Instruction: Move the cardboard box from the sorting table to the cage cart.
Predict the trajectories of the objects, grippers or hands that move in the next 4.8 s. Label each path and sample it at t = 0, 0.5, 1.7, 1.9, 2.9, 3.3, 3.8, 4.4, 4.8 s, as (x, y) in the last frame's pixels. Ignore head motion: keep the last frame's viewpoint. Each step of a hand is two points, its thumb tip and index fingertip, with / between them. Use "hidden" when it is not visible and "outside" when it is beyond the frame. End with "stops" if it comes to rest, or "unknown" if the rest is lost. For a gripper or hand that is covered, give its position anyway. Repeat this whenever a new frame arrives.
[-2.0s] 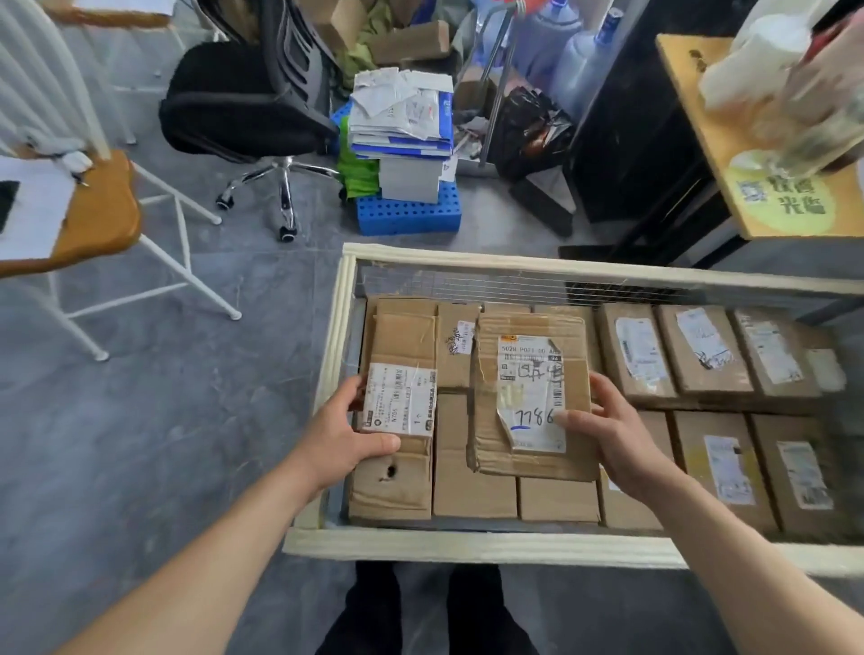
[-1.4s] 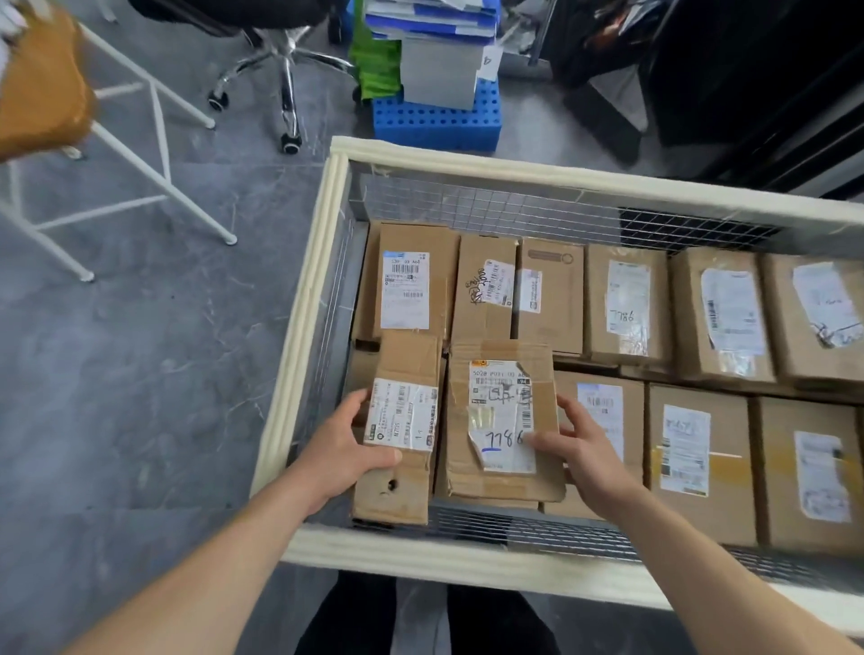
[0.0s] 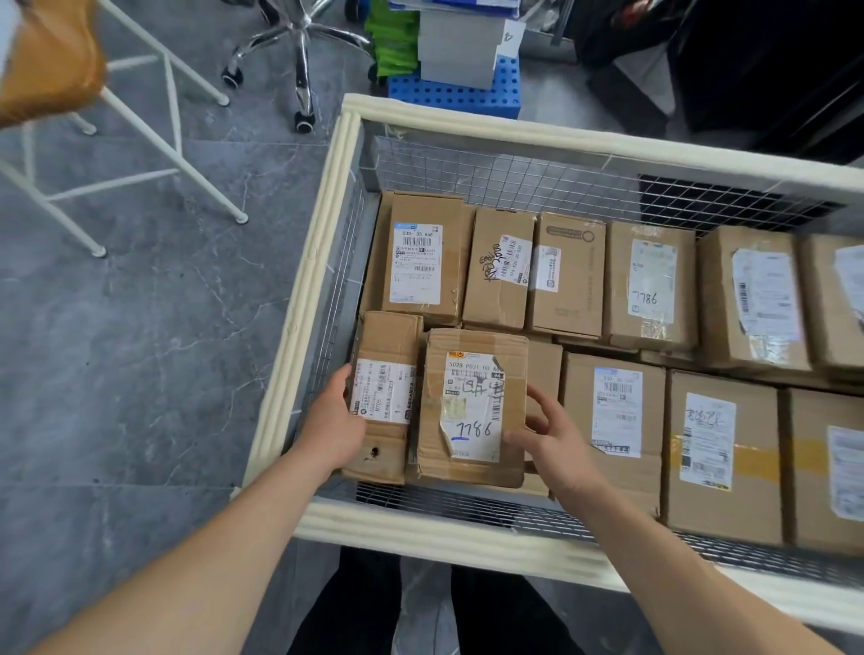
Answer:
left hand: (354, 419)/(349, 359) (409, 392)/(384, 326) unknown
right hand: (503, 436)/(518, 387) (572, 422)/(588, 368) unknown

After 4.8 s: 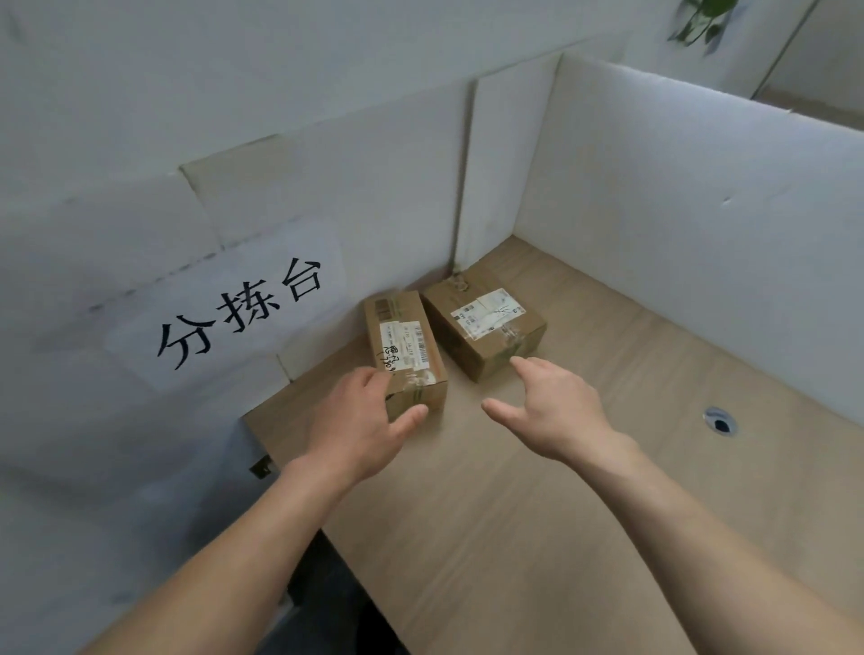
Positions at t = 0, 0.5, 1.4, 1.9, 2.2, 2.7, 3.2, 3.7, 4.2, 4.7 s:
narrow taped cardboard box with printed barcode: (404, 350) (404, 350) (418, 341) (436, 379) (448, 409) (449, 414) (448, 421) (451, 430) (458, 436) (458, 436)
wide taped cardboard box with green print: (485, 320) (485, 320) (485, 322) (512, 369) (535, 407) (537, 420) (541, 430) (546, 445) (553, 455) (555, 458)
left hand: (424, 399)/(394, 362) (416, 364)/(393, 339) (416, 357)/(402, 315) (429, 397)/(420, 347) (441, 432)/(434, 368) (448, 445)/(430, 404) (441, 442)/(427, 393) (448, 449)/(432, 394) (455, 450)/(441, 396) (456, 447)/(442, 390)
right hand: (484, 394)/(513, 367) (483, 347)/(509, 325) (482, 350)/(514, 308) (496, 404)/(544, 364) (516, 451)/(576, 402) (551, 432)/(577, 427) (565, 450)/(587, 431) (568, 470)/(590, 445) (578, 475)/(598, 455) (576, 463)/(596, 450)

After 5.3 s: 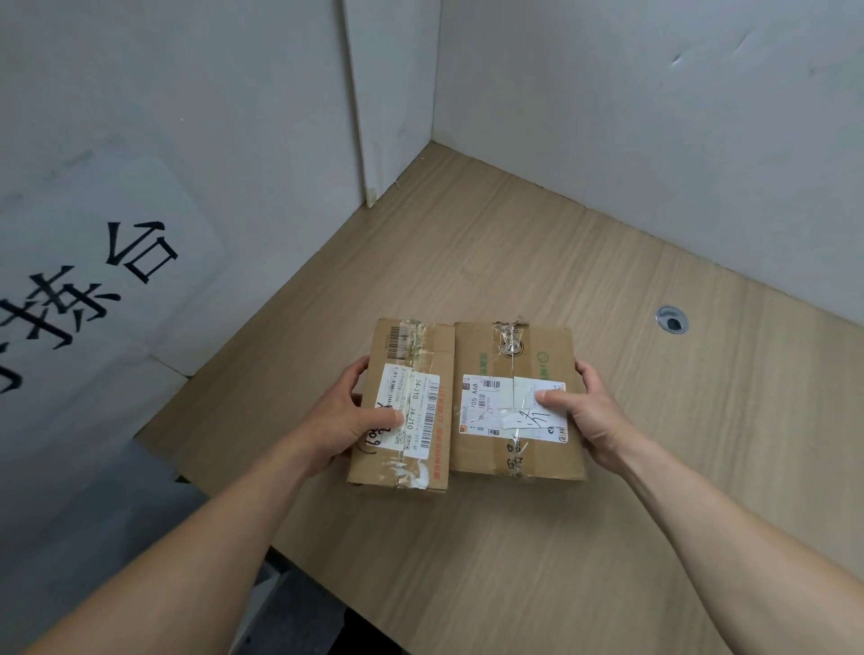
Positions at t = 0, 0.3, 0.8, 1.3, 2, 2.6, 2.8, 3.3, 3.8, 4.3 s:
narrow taped cardboard box with printed barcode: (406, 405) (398, 396) (413, 399) (414, 405) (389, 447) outside outside outside outside hidden
wide taped cardboard box with green print: (514, 401) (519, 419) (519, 425) (525, 432) (576, 438) (624, 561) (664, 630) outside outside hidden
left hand: (405, 423)/(377, 356) (398, 417)/(369, 349) (422, 426)/(397, 354) (426, 435)/(386, 358) (416, 503)/(335, 373) outside/(172, 578) outside outside unknown
right hand: (532, 403)/(557, 363) (541, 420)/(561, 372) (538, 431)/(562, 382) (546, 441)/(571, 385) (611, 448)/(632, 363) (683, 615)/(743, 446) outside/(810, 492) outside outside unknown

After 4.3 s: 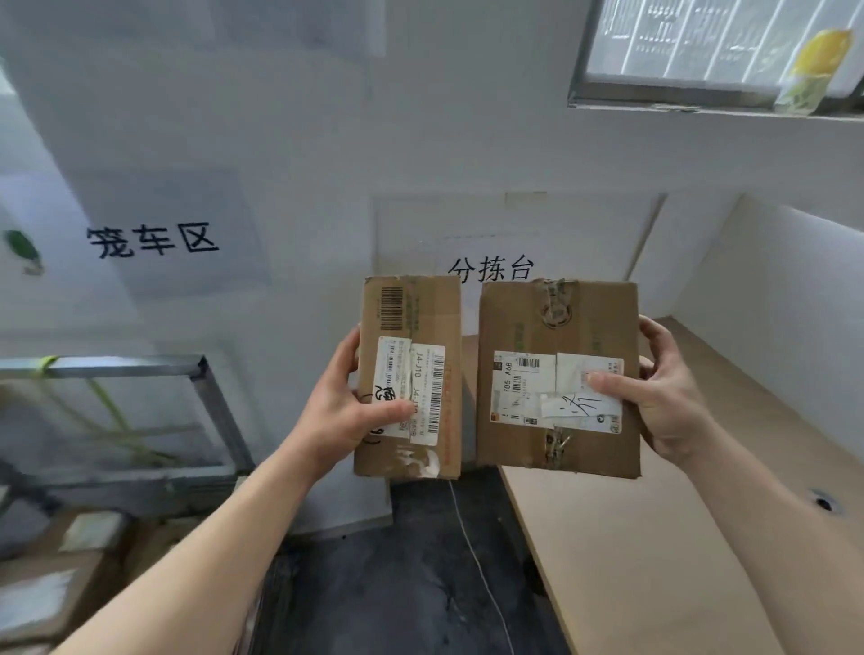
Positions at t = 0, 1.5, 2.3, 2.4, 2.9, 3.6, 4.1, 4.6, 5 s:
narrow taped cardboard box with printed barcode: (409, 378) outside outside outside hidden outside outside outside outside
wide taped cardboard box with green print: (558, 378) outside outside outside outside outside outside outside outside
left hand: (413, 412)/(378, 328) outside unknown
right hand: (597, 395)/(619, 322) (6, 454)/outside outside outside outside outside outside outside outside

